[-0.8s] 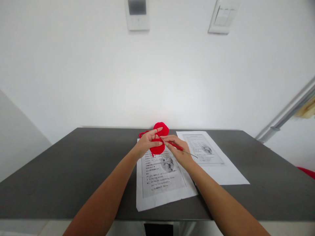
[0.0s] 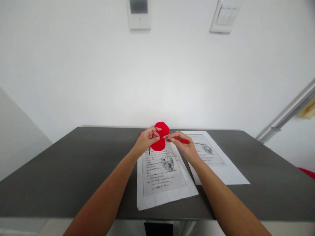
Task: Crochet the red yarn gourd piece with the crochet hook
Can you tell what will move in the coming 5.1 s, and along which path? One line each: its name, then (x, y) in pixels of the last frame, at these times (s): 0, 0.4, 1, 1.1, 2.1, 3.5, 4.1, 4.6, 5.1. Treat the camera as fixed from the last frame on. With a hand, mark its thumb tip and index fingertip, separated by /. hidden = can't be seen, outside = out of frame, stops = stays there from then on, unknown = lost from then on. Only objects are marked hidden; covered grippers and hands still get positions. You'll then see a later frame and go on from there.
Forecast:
red-handled crochet hook: (182, 140) (184, 142) (179, 145) (179, 146) (172, 150) (175, 148) (178, 144) (173, 152) (175, 148)
left hand: (162, 139)/(162, 131) (162, 140)/(162, 131) (162, 140)/(164, 133) (162, 139)/(163, 129) (163, 138)/(160, 128) (160, 144)/(163, 137) (165, 142)/(165, 132) (165, 141)/(168, 137) (162, 144)/(166, 136)
right hand: (171, 139)/(170, 138) (172, 140)/(169, 141) (169, 143)/(164, 143) (168, 143)/(164, 143) (166, 144)/(161, 142) (165, 146)/(160, 143) (168, 141)/(165, 141) (164, 145)/(161, 143) (164, 144)/(161, 142)

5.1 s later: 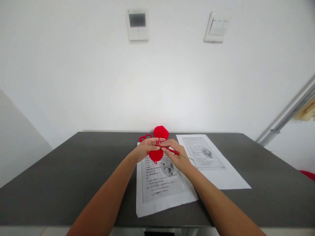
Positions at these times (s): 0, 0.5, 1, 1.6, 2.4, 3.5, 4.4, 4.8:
red crocheted gourd piece: (156, 155) (149, 150) (145, 149) (151, 151) (158, 149) (160, 152) (159, 152) (157, 152)
red-handled crochet hook: (174, 152) (177, 152) (178, 150) (180, 147) (180, 149) (179, 152) (179, 153) (181, 147)
left hand: (161, 149)/(165, 140) (156, 145)/(161, 135) (151, 144)/(159, 138) (158, 146)/(161, 140) stops
right hand: (163, 148)/(160, 147) (165, 148)/(161, 146) (166, 148)/(162, 147) (168, 144)/(165, 143) (167, 145)/(166, 146) (166, 147)/(164, 146) (168, 147)/(165, 146) (167, 145)/(166, 145)

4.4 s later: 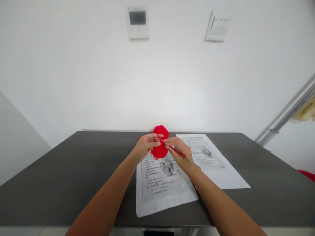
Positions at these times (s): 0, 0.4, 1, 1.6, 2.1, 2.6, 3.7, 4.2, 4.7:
red-handled crochet hook: (179, 153) (181, 147) (182, 146) (179, 151) (176, 155) (172, 156) (180, 147) (177, 152) (179, 151)
left hand: (162, 144)/(163, 137) (159, 144)/(161, 138) (160, 148)/(164, 142) (162, 149)/(164, 142) (164, 145)/(163, 138) (164, 144)/(163, 135) (159, 148)/(162, 143) (160, 151)/(162, 145) (161, 148)/(164, 140)
right hand: (168, 147)/(165, 146) (167, 145)/(166, 144) (171, 146)/(171, 147) (167, 150)/(166, 152) (166, 149)/(163, 148) (164, 148)/(161, 147) (167, 145)/(166, 146) (164, 150)/(162, 149) (166, 148)/(164, 149)

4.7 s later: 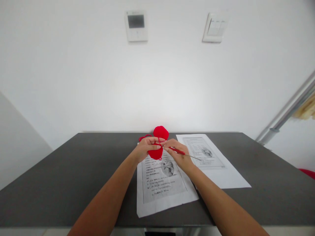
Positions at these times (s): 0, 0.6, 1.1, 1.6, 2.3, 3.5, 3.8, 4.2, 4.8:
red crocheted gourd piece: (156, 153) (161, 150) (154, 153) (152, 152) (147, 152) (158, 154) stops
red-handled crochet hook: (179, 151) (173, 155) (175, 152) (176, 155) (179, 148) (178, 153) (178, 150) (180, 147) (180, 145)
left hand: (161, 148)/(164, 141) (165, 145)/(164, 135) (160, 150)/(165, 143) (159, 147)/(163, 140) (154, 148)/(160, 144) (163, 148)/(162, 145) (164, 149)/(166, 140) (161, 144)/(163, 140) (160, 146)/(161, 142)

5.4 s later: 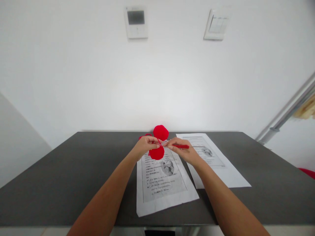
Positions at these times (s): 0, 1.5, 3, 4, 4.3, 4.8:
red-handled crochet hook: (181, 146) (175, 152) (175, 150) (173, 154) (174, 153) (175, 150)
left hand: (161, 147)/(162, 144) (161, 142)/(162, 137) (160, 150)/(163, 146) (162, 143)/(161, 134) (161, 146)/(166, 140) (160, 146)/(164, 136)
right hand: (169, 147)/(167, 148) (166, 149)/(161, 145) (165, 148)/(161, 147) (164, 147)/(160, 146) stops

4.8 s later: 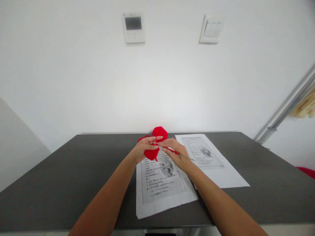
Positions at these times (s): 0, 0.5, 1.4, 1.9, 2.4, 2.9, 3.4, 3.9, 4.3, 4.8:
red crocheted gourd piece: (152, 153) (145, 150) (149, 152) (155, 152) (156, 150) (156, 153) (157, 154) (157, 154) (158, 152) (160, 150)
red-handled crochet hook: (174, 151) (177, 148) (178, 145) (175, 150) (178, 148) (179, 145) (183, 145) (181, 147) (176, 151) (172, 155)
left hand: (158, 148)/(162, 138) (152, 145)/(160, 139) (156, 149)/(159, 143) (161, 147)/(162, 136) (161, 145)/(161, 139) (159, 146)/(160, 141) (161, 148)/(162, 143) (160, 149)/(162, 143) (161, 146)/(162, 140) (161, 143)/(161, 137)
right hand: (163, 149)/(159, 146) (166, 146)/(163, 145) (169, 144)/(166, 145) (165, 148)/(160, 145) (167, 145)/(162, 144) (169, 144)/(166, 144) (173, 144)/(169, 146) (170, 146)/(166, 149) (166, 149)/(161, 150) (165, 151)/(159, 148)

